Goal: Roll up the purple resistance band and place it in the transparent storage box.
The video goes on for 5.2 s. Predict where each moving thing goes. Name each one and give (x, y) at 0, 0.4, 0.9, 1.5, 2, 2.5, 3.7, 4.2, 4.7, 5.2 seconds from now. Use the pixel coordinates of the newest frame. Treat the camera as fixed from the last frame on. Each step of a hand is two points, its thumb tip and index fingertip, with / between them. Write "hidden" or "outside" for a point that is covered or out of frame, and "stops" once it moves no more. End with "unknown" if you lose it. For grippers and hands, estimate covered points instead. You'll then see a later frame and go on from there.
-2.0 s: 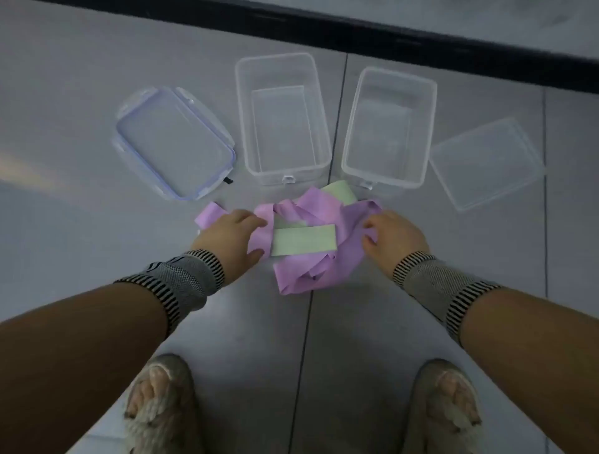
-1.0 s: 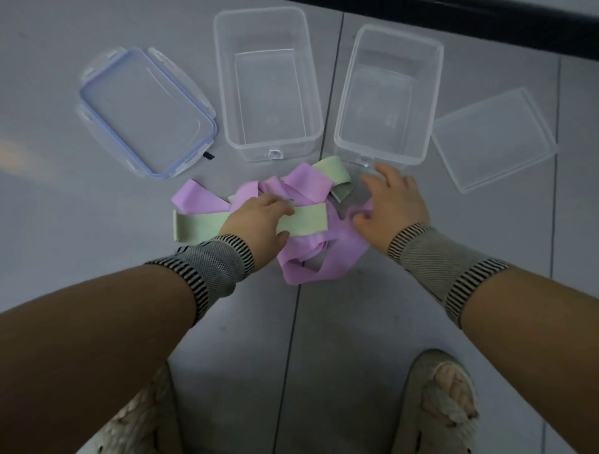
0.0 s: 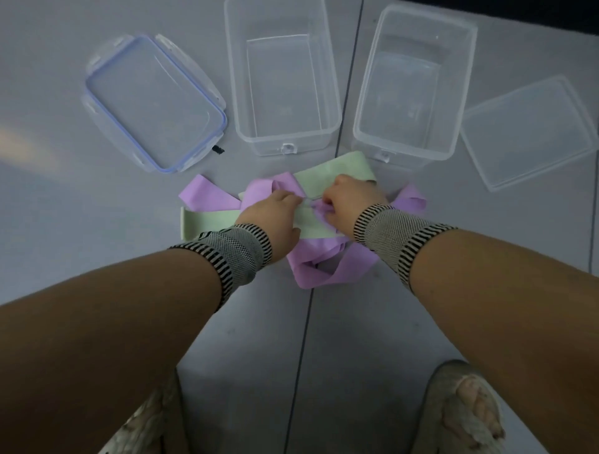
purple resistance band: (325, 212) (345, 174) (443, 84) hidden hidden hidden hidden hidden hidden hidden
purple resistance band: (339, 257) (361, 244) (459, 358) stops
left hand: (299, 224)/(302, 191) (298, 240)/(299, 200) (369, 103)/(342, 47) unknown
right hand: (319, 204)/(326, 198) (361, 147)/(364, 156) (448, 19)/(443, 43) unknown

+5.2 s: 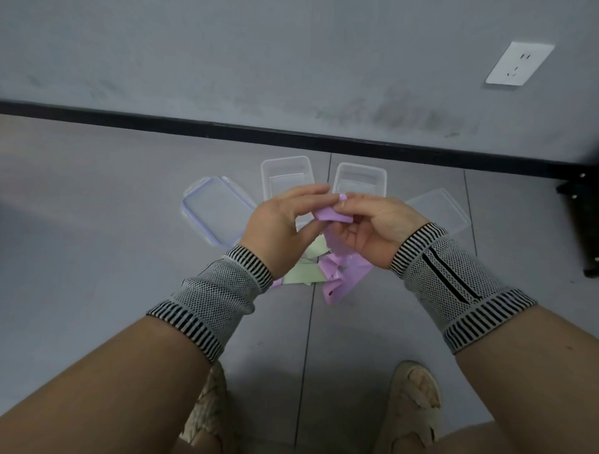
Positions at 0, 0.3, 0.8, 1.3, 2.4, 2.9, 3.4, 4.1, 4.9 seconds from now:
purple resistance band: (334, 217) (306, 218) (311, 235) (301, 246) (302, 249) (304, 240) (307, 244) (297, 246) (294, 246)
left hand: (326, 216)/(337, 190) (302, 198)/(307, 206) (309, 206)/(305, 213) (300, 212)/(307, 214) (303, 218)/(307, 220) (305, 209)/(304, 214) (309, 214)/(308, 216) (303, 221)/(308, 223) (309, 212)/(310, 221)
right hand: (331, 205)/(328, 198) (332, 181)/(330, 192) (320, 203)/(317, 197) (315, 210)/(307, 208) (312, 216)/(306, 217) (317, 211)/(317, 207) (320, 213)/(320, 210) (313, 215)/(307, 217) (315, 217)/(309, 212)

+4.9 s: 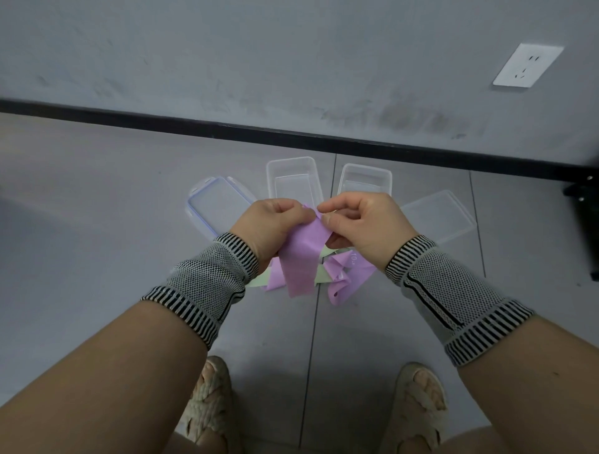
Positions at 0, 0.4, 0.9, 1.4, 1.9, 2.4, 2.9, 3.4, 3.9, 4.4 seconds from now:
purple resistance band: (303, 247) (306, 248) (307, 251) (315, 240) (316, 240) (321, 246) (315, 232) (325, 242) (324, 234) (318, 231)
left hand: (319, 214)/(319, 223) (319, 219)/(314, 227) (309, 213)/(313, 224) (310, 212)/(318, 216) (312, 213)/(313, 210) (313, 218)/(316, 210) (309, 211)/(310, 207) (314, 210)/(314, 209) (317, 218)/(312, 218) (309, 208)/(316, 215)
right hand: (324, 219)/(318, 214) (326, 217)/(314, 218) (324, 215)/(316, 217) (329, 217)/(328, 211) (329, 212)/(327, 207) (328, 218)/(329, 211) (332, 210)/(329, 205) (331, 214)/(332, 207) (336, 204)/(339, 201) (334, 206)/(336, 201)

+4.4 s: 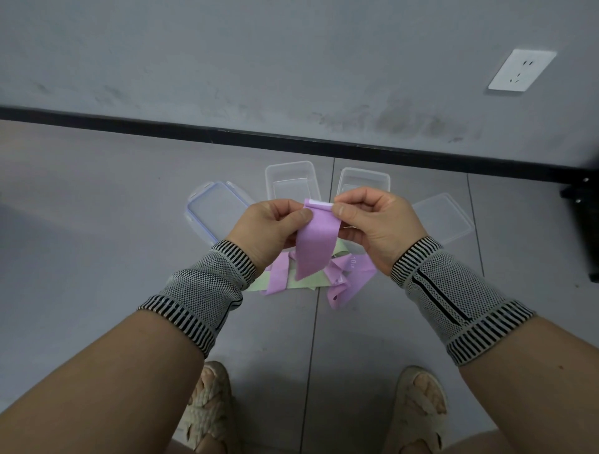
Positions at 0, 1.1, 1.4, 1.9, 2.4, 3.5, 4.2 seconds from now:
left hand: (308, 213)/(314, 221) (310, 212)/(308, 218) (312, 212)/(310, 225) (310, 213)/(309, 223) (316, 223)/(316, 231) (310, 217)/(316, 221) (302, 207)/(309, 199)
right hand: (331, 212)/(334, 206) (330, 210)/(327, 209) (327, 217)/(327, 214) (324, 223)/(326, 216) (327, 225)/(327, 221) (324, 218)/(325, 214) (316, 216)/(316, 224)

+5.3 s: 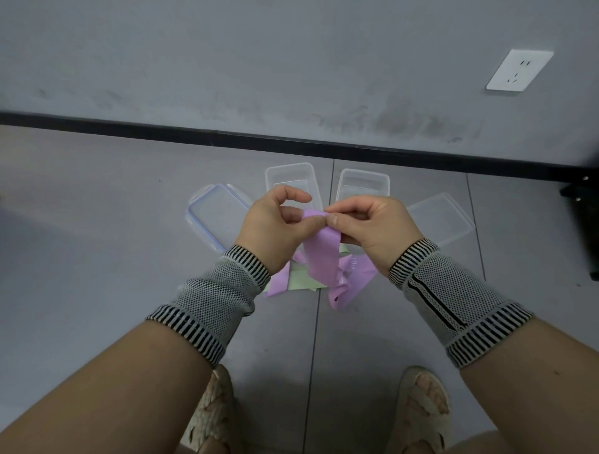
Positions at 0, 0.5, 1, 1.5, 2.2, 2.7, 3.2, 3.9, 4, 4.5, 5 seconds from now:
purple resistance band: (322, 243) (317, 247) (315, 246) (327, 223) (318, 248) (327, 239) (319, 235) (315, 236) (313, 238) (319, 216) (318, 216)
left hand: (325, 216)/(310, 202) (321, 224)/(317, 232) (322, 206)/(310, 226) (313, 215)/(316, 207) (305, 232)/(312, 219) (311, 233)/(317, 213) (307, 227)/(315, 213) (306, 223)/(308, 208) (305, 221)/(308, 207) (311, 203)/(311, 183) (315, 205)/(318, 189)
right hand: (326, 220)/(325, 214) (328, 220)/(332, 215) (325, 226)/(328, 215) (336, 213)/(336, 200) (332, 229)/(332, 217) (336, 229)/(338, 215) (329, 226)/(328, 215) (325, 223)/(323, 208) (324, 224)/(323, 207) (328, 199)/(331, 179) (328, 210)/(332, 193)

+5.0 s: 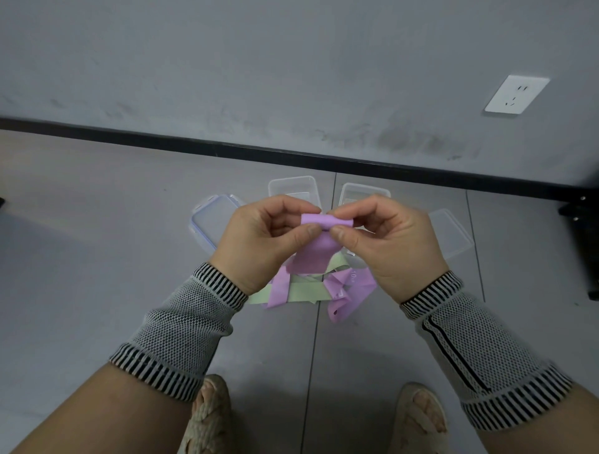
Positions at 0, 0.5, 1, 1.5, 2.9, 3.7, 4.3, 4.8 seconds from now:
purple resistance band: (320, 239) (326, 240) (322, 242) (322, 243) (315, 237) (309, 257) (332, 236) (323, 244)
left hand: (318, 229)/(320, 213) (317, 236)/(321, 219) (317, 230)/(321, 217) (312, 234)/(317, 217) (312, 226)/(310, 216) (315, 242)/(318, 245) (294, 224)/(291, 217) (322, 241)/(316, 239)
right hand: (330, 233)/(335, 218) (338, 229)/(334, 214) (330, 237)/(333, 220) (336, 234)/(336, 213) (331, 239)/(338, 219) (314, 290)/(307, 235) (317, 271)/(321, 220) (307, 273)/(314, 211)

